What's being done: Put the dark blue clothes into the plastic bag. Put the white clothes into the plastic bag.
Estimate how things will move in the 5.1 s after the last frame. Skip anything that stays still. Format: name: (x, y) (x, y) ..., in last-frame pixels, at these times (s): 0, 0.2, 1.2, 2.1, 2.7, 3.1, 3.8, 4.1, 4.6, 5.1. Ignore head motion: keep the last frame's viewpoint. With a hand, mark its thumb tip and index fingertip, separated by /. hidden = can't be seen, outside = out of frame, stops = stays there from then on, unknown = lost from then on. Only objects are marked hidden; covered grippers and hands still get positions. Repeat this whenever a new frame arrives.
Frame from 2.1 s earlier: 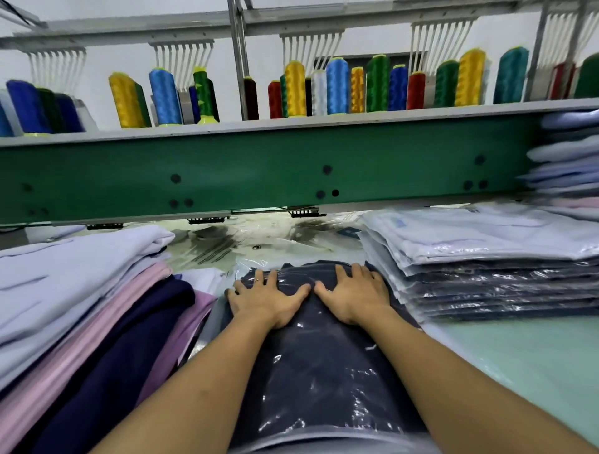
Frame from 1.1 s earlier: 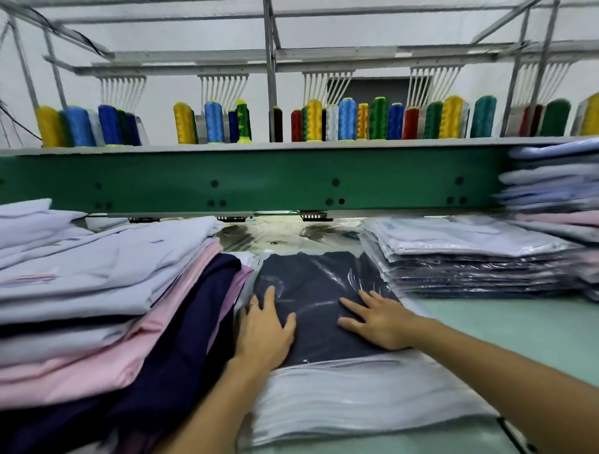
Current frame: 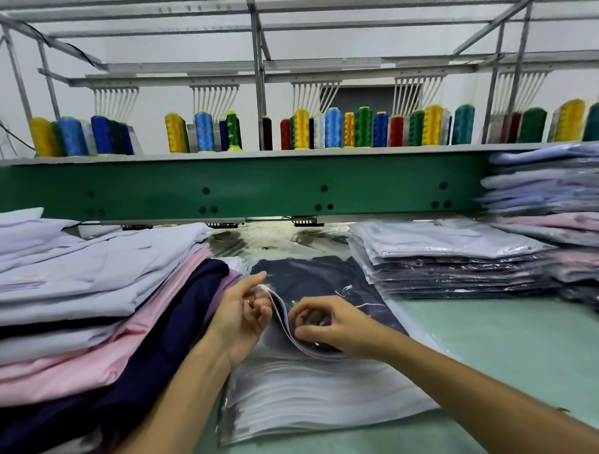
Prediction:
dark blue garment in clear zip bag: (328, 295) (319, 291) (298, 293) (318, 287) (316, 281) (304, 253) (348, 179) (370, 189) (419, 232) (423, 235)
left hand: (270, 275)/(253, 289) (279, 283)/(264, 289) (247, 275)/(233, 280) (233, 274)/(225, 280) (303, 275)/(294, 275) (274, 223)/(274, 215) (313, 126)/(312, 121) (322, 157)/(331, 142) (354, 211)/(351, 196) (361, 230)/(365, 225)
right hand: (294, 332)/(289, 327) (286, 306)/(293, 312) (330, 297)/(342, 297) (395, 281)/(408, 281) (355, 293)/(369, 299) (367, 247)/(362, 255) (365, 225)/(355, 229) (416, 216)/(415, 198) (470, 218)/(463, 207) (476, 227)/(468, 225)

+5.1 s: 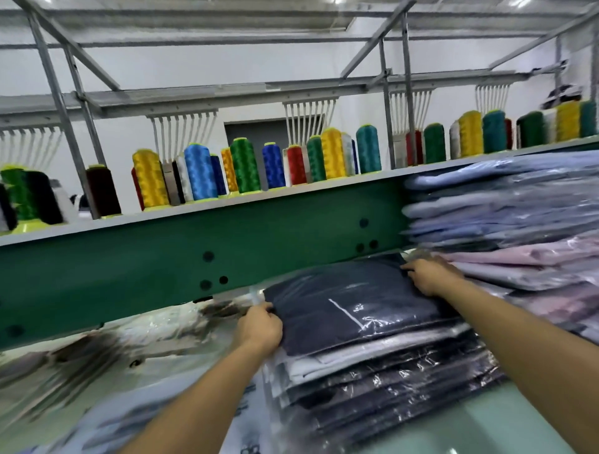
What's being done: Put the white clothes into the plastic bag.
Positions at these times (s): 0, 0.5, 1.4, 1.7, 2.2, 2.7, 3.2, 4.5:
dark blue garment in clear zip bag: (354, 301) (349, 302) (361, 372) stops
clear plastic zip bag: (140, 417) (140, 417) outside outside outside outside outside outside
left hand: (267, 315)/(274, 303) (265, 293)/(262, 286) outside outside outside outside outside outside
right hand: (414, 273)/(403, 269) (399, 262)/(400, 256) outside outside outside outside outside outside

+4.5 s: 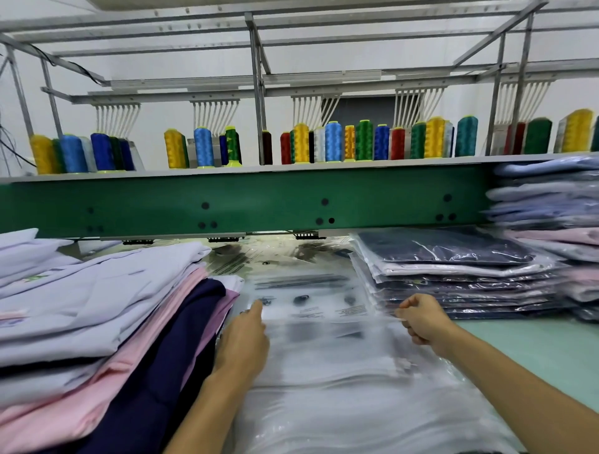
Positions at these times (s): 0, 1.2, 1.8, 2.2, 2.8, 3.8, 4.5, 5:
clear plastic zip bag: (316, 328) (310, 327) (312, 323) (314, 321) (307, 325) (267, 333) stops
folded white garment with logo: (94, 295) (94, 295) (94, 295) (94, 295) (94, 295) (105, 291) (111, 269) (117, 264)
left hand: (253, 325)/(257, 322) (297, 327)/(289, 327) (257, 331)/(288, 283) (251, 321)/(274, 315) (254, 353)/(279, 335) (142, 327)/(155, 280) (91, 234)/(89, 235) (25, 319)/(83, 255)
right hand: (404, 316)/(405, 312) (350, 319)/(354, 314) (383, 324)/(343, 284) (385, 305)/(368, 301) (379, 336)/(356, 335) (157, 284)/(154, 287) (124, 223)/(108, 258) unknown

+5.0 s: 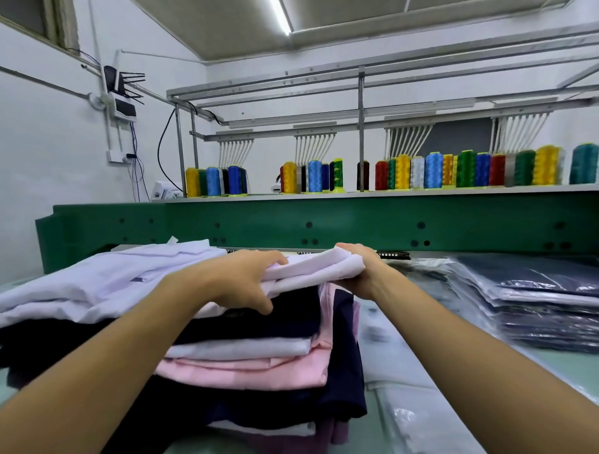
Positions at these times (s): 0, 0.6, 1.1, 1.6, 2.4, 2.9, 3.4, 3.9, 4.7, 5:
clear plastic zip bag: (402, 342) (402, 342) (402, 342) (402, 342) (427, 344) (424, 337) (424, 312) (432, 313) (449, 294) (449, 289)
folded white garment with logo: (295, 271) (298, 280) (347, 279) (442, 291) (480, 316) (485, 311) (484, 319) (488, 331) (502, 329) (497, 337)
left hand: (267, 304)/(288, 264) (257, 246)/(272, 262) (367, 253)/(376, 268) (435, 304)/(453, 297) (417, 353)/(410, 349) (407, 327)/(400, 326) (384, 285)/(387, 290) (429, 278)/(415, 284) (468, 263)/(468, 254) (491, 286)/(491, 285)

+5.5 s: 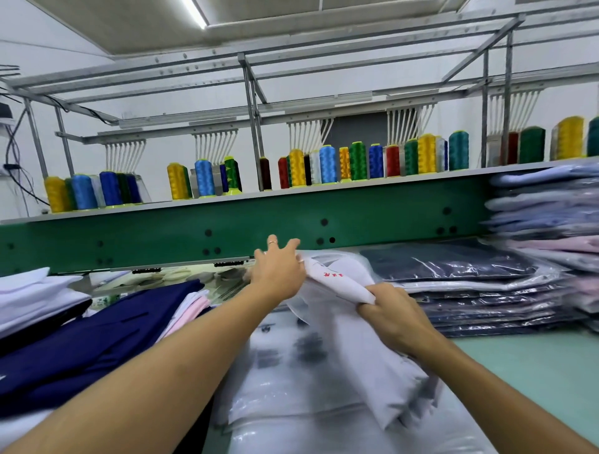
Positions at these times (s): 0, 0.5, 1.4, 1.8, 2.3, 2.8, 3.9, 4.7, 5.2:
clear plastic zip bag: (314, 281) (314, 270) (323, 276) (324, 286) (302, 330) (306, 338) (308, 351) (319, 350) (319, 356)
folded white garment with logo: (354, 330) (353, 324) (335, 314) (321, 325) (306, 338) (306, 340) (307, 352) (319, 353) (319, 359)
left hand: (294, 264)/(294, 245) (317, 313)/(342, 262) (297, 345)/(320, 295) (272, 351)/(289, 294) (257, 364)/(275, 312) (268, 399)/(281, 367) (224, 429)/(234, 422) (303, 306)/(298, 295) (309, 307)/(290, 295)
right hand: (368, 308)/(375, 314) (365, 297)/(370, 308) (347, 293)/(349, 305) unknown

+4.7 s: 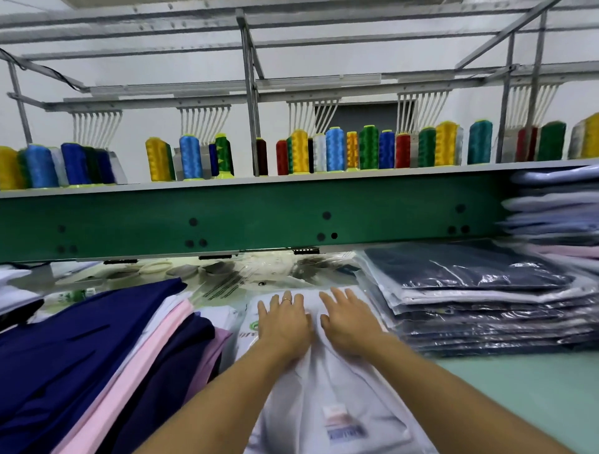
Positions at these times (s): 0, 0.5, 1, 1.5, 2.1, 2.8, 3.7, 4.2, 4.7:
clear plastic zip bag: (323, 365) (321, 370) (322, 369) (310, 368) (313, 379) (315, 388) (322, 396) (321, 386) (324, 378)
folded white garment with logo: (323, 370) (321, 374) (322, 371) (310, 368) (313, 379) (315, 388) (322, 391) (321, 378) (324, 370)
left hand: (306, 313)/(298, 299) (311, 314)/(288, 298) (295, 330)/(269, 308) (294, 384)/(269, 353) (268, 411)/(239, 400) (252, 404)/(252, 387) (253, 396)/(248, 381) (240, 386)/(235, 376) (222, 378)/(214, 371)
right hand: (323, 313)/(323, 291) (318, 316)/(329, 296) (354, 320)/(352, 301) (307, 395)/(314, 355) (358, 391)/(367, 367) (346, 402)/(349, 377) (247, 438)/(253, 419) (273, 431)/(283, 432) (321, 429)/(327, 428)

